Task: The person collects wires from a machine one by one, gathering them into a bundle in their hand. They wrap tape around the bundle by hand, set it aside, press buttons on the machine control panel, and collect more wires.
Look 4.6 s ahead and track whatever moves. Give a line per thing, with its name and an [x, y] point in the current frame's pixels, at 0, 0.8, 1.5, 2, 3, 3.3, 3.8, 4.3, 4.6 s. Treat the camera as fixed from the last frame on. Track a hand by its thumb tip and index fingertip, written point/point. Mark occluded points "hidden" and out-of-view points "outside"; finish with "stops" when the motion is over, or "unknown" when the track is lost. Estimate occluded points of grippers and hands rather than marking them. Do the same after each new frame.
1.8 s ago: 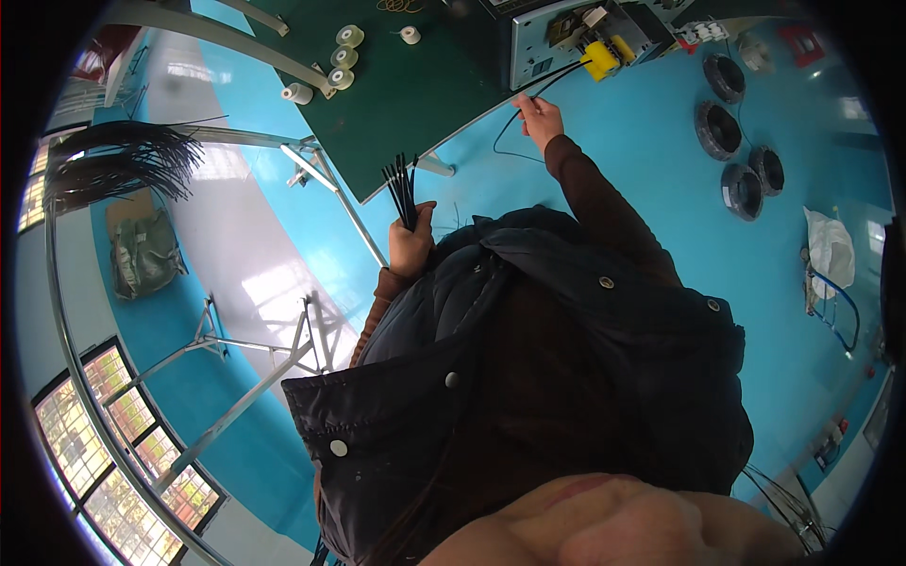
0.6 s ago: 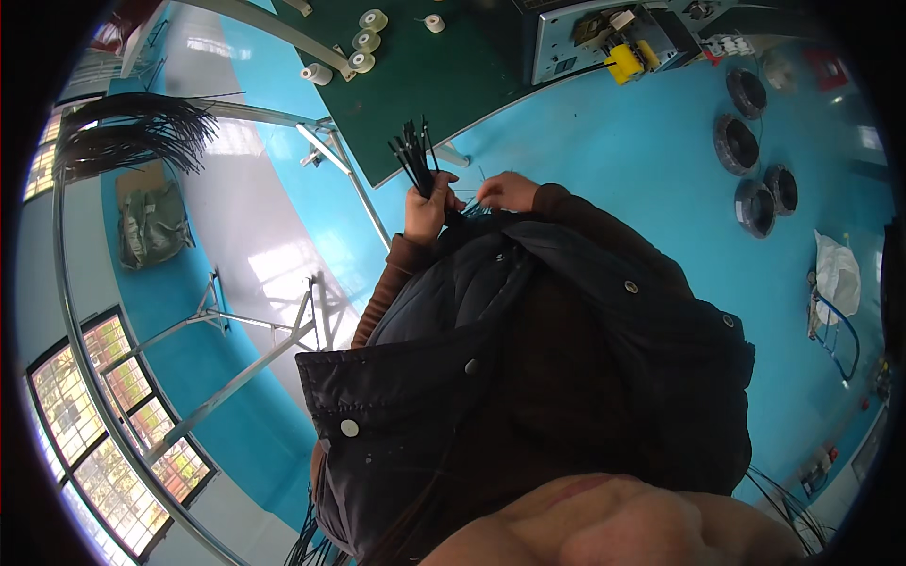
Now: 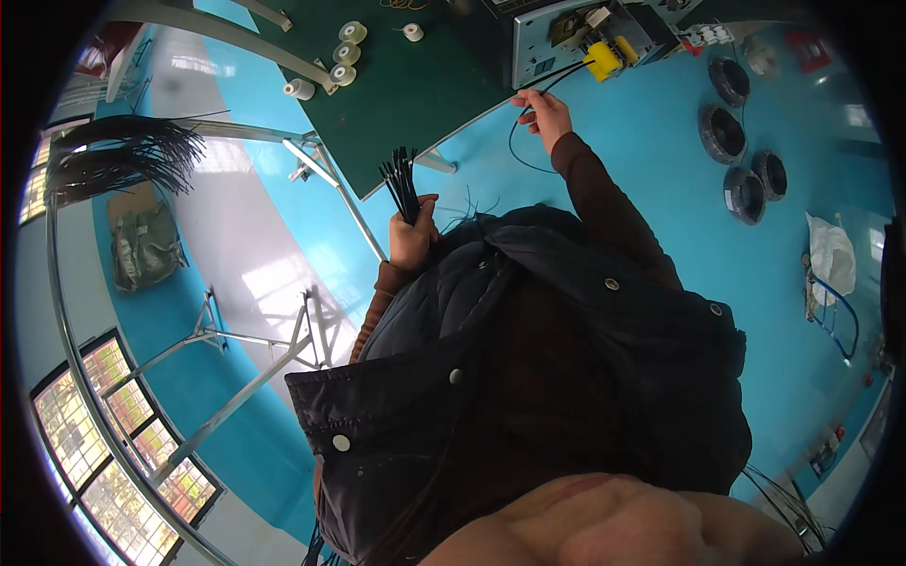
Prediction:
thick bundle of black wires: [406, 201] [410, 201] [408, 184] [400, 196] [404, 202] [408, 200] [395, 194] [402, 190] [383, 209]
black wire: [527, 109] [532, 112] [449, 193] hidden hidden hidden hidden hidden hidden
black wire: hidden hidden [544, 77] [544, 77] [514, 96] [502, 109] [454, 188] hidden hidden
left hand: [432, 203]/[438, 201] [434, 201]/[442, 198] [431, 180]/[438, 171] [423, 192]/[434, 198] [427, 202]/[437, 210] [428, 201]/[439, 209] [416, 187]/[427, 185] [422, 186]/[438, 192] [403, 205]/[414, 213]
right hand: [530, 93]/[520, 95] [536, 97]/[524, 103] [462, 210]/[473, 208] [503, 149]/[501, 147] [531, 83]/[514, 90] [511, 99]/[500, 111] [459, 195]/[469, 192] [460, 222]/[465, 218] [538, 117]/[543, 106]

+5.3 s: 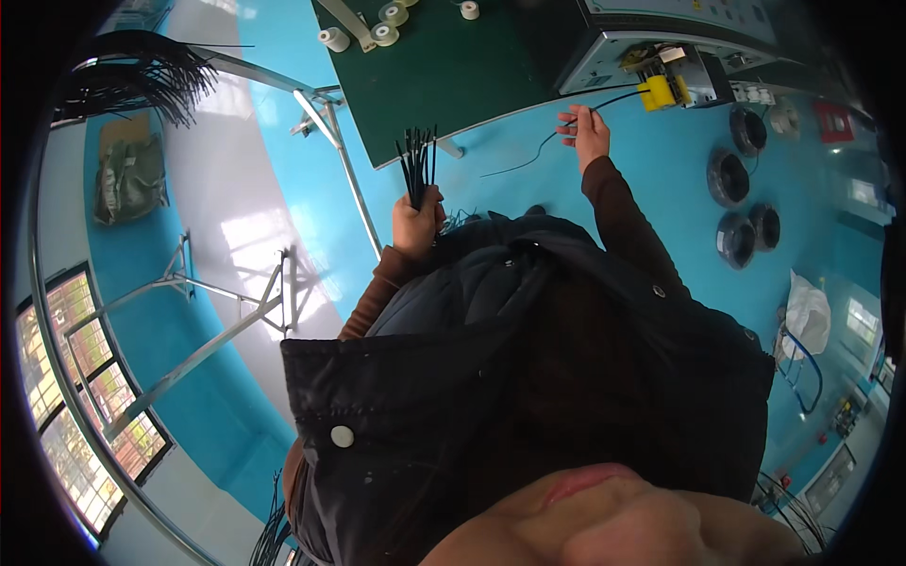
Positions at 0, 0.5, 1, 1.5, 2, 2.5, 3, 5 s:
thick bundle of black wires: [416, 187] [433, 171] [437, 164] [416, 182] [420, 187] [429, 182] [437, 163] [371, 118]
black wire: [563, 125] [519, 158] [470, 191] hidden hidden hidden hidden hidden
black wire: hidden hidden [569, 106] [569, 106] [575, 102] [567, 132] [492, 183] hidden
left hand: [436, 188]/[439, 203] [455, 176]/[457, 189] [455, 163]/[468, 171] [438, 182]/[449, 187] [442, 189]/[451, 198] [450, 186]/[458, 196] [459, 161]/[468, 167] [377, 134]/[386, 168]
right hand: [581, 107]/[568, 109] [519, 157]/[513, 166] [475, 209]/[481, 210] [572, 117]/[571, 106] [581, 95]/[565, 92] [575, 118]/[560, 120] [486, 199]/[496, 203] outside

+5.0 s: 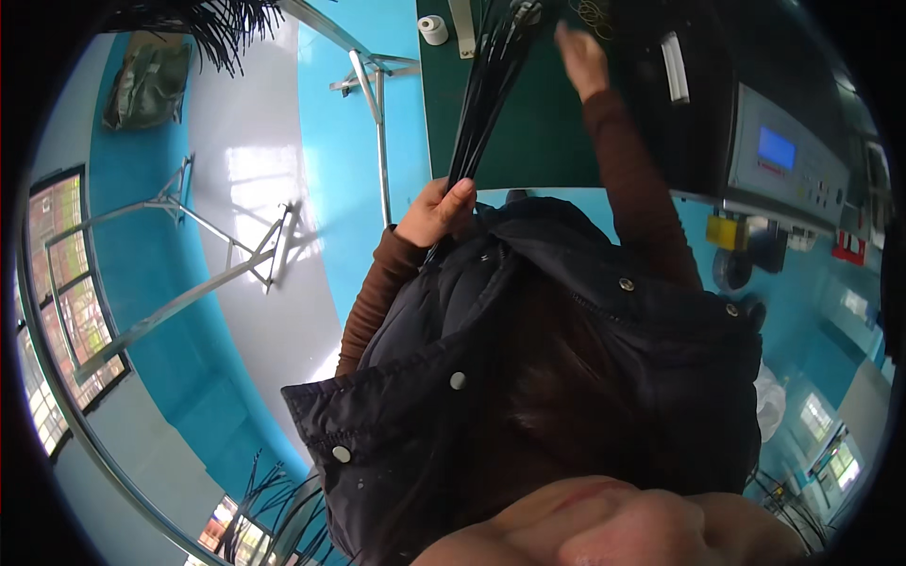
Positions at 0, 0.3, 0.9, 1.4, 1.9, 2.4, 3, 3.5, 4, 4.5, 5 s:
thick bundle of black wires: [466, 158] [487, 151] [454, 156] [460, 163] [461, 159] [458, 156] [504, 131] [480, 163] [458, 153] [451, 154] [489, 148]
small roll of clear tape: hidden [588, 60] [472, 178] [479, 187] [500, 163] [490, 174] [439, 157] [451, 156] [440, 153] [483, 165] [486, 184]
left hand: [470, 184]/[463, 216] [488, 181]/[476, 209] [470, 182]/[472, 184] [476, 182]/[475, 181] [478, 179]/[477, 172] [477, 175]/[477, 181] [501, 194]/[504, 186] [483, 193]/[473, 204] [471, 186]/[461, 202] [470, 175]/[461, 194] [489, 175]/[475, 174]
right hand: [579, 25]/[570, 24] [576, 68]/[591, 52] [484, 180]/[478, 170] [498, 188]/[491, 175] [512, 173]/[507, 156] [504, 191]/[498, 160] [479, 169]/[477, 157] [469, 158]/[445, 140] [450, 150]/[441, 153] [485, 165]/[484, 180] [486, 166]/[491, 181]

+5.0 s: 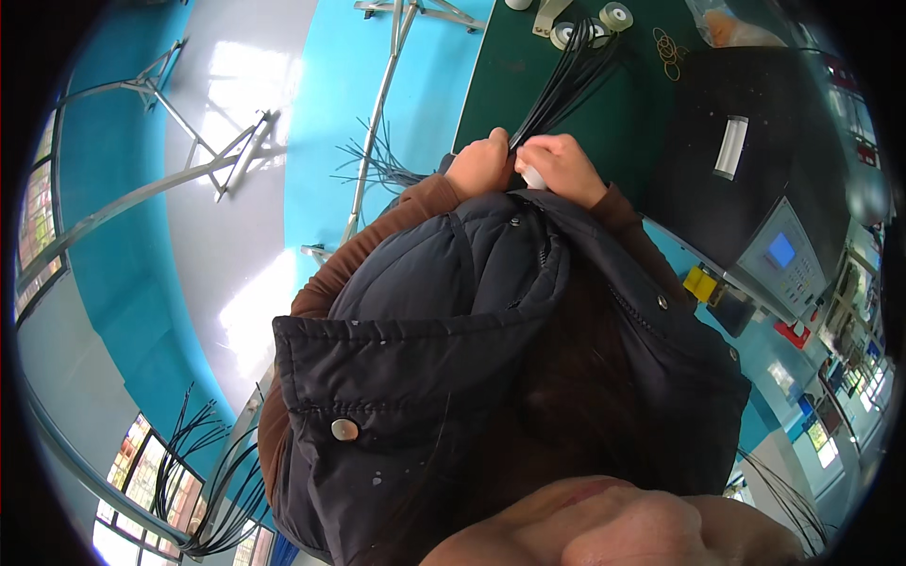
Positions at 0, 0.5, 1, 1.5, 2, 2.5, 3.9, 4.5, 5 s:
thick bundle of black wires: [527, 132] [516, 135] [509, 118] [506, 99] [486, 104] hidden hidden hidden hidden
small roll of clear tape: [532, 175] [533, 168] [534, 160] [535, 152] hidden hidden [597, 110] stops
left hand: [513, 156]/[498, 149] [514, 161]/[508, 169] [514, 141]/[502, 155] [512, 123]/[506, 135] [460, 175]/[450, 168] unknown
right hand: [524, 151]/[522, 166] [529, 153]/[523, 118] [519, 138]/[513, 142] [512, 177]/[510, 177] [570, 115]/[571, 118] [578, 111]/[580, 116] [600, 132]/[619, 111] [775, 298]/[790, 288] [598, 277]/[594, 270]

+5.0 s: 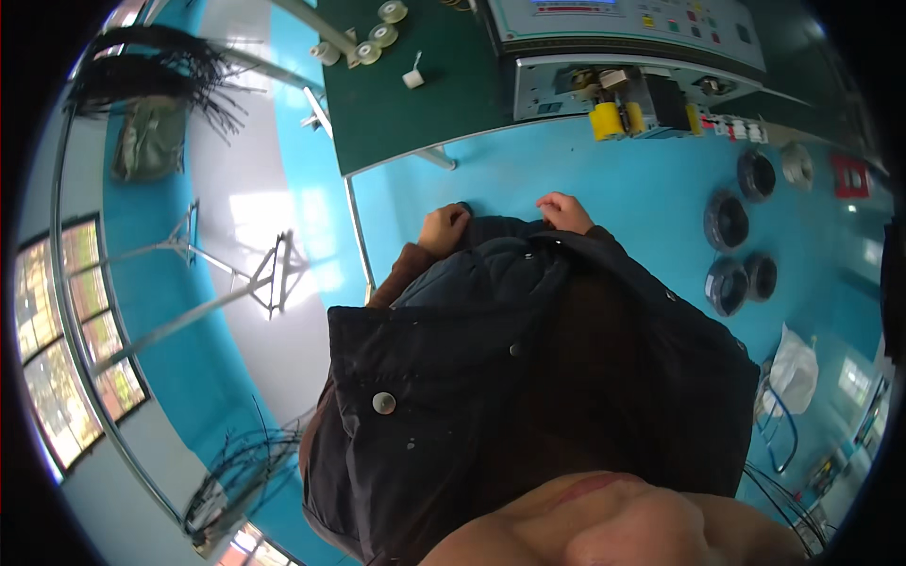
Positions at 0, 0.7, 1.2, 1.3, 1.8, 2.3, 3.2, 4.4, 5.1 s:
thin bunch of black wires: hidden hidden hidden hidden [511, 125] [511, 125] [528, 158] [376, 199] [360, 171]
black wire: hidden hidden hidden hidden hidden hidden hidden [523, 123] [507, 139]
left hand: [463, 215]/[460, 215] [431, 78]/[400, 81] [428, 83]/[424, 77] [429, 84]/[424, 78] [381, 229]/[380, 234] [390, 254]/[391, 251] [529, 148]/[525, 132] [393, 197]/[401, 193] [373, 174]/[384, 176]
right hand: [540, 212]/[536, 208] [549, 236]/[547, 236] [535, 241]/[534, 242] [531, 232]/[531, 234] [538, 170]/[554, 154] [557, 131]/[543, 114] [522, 159]/[511, 161] [555, 137]/[559, 123] [527, 129]/[519, 129]

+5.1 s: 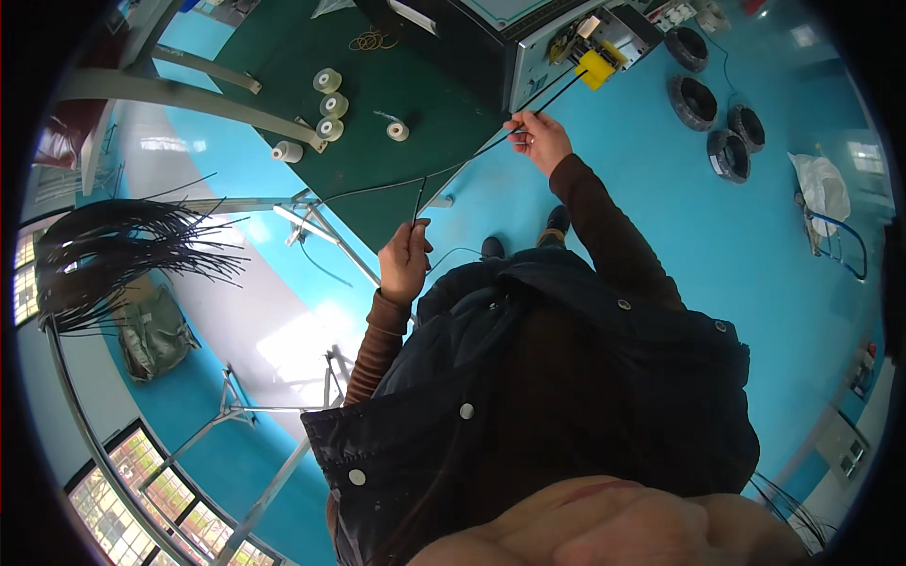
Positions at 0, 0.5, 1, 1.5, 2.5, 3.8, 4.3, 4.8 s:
thin bunch of black wires: [413, 225] [469, 172] [497, 146] [487, 205] [467, 311] [429, 265] [442, 279] [446, 254]
black wire: [510, 133] [511, 166] [499, 204] hidden hidden hidden hidden hidden
black wire: hidden hidden [547, 94] [547, 94] [527, 151] hidden hidden hidden
black wire: hidden hidden hidden hidden hidden [494, 146] [524, 140] [537, 145]
left hand: [418, 227]/[428, 224] [480, 166]/[482, 162] [497, 143]/[512, 149] [427, 349]/[425, 354] [469, 317]/[475, 310] [433, 269]/[422, 249] [443, 279]/[444, 260] [447, 255]/[455, 246]
right hand: [526, 113]/[516, 118] [523, 148]/[514, 158] [497, 212]/[505, 213] [561, 104]/[544, 96] [531, 118]/[518, 126] [537, 129]/[529, 125] [529, 110]/[523, 114] [537, 127]/[529, 137]

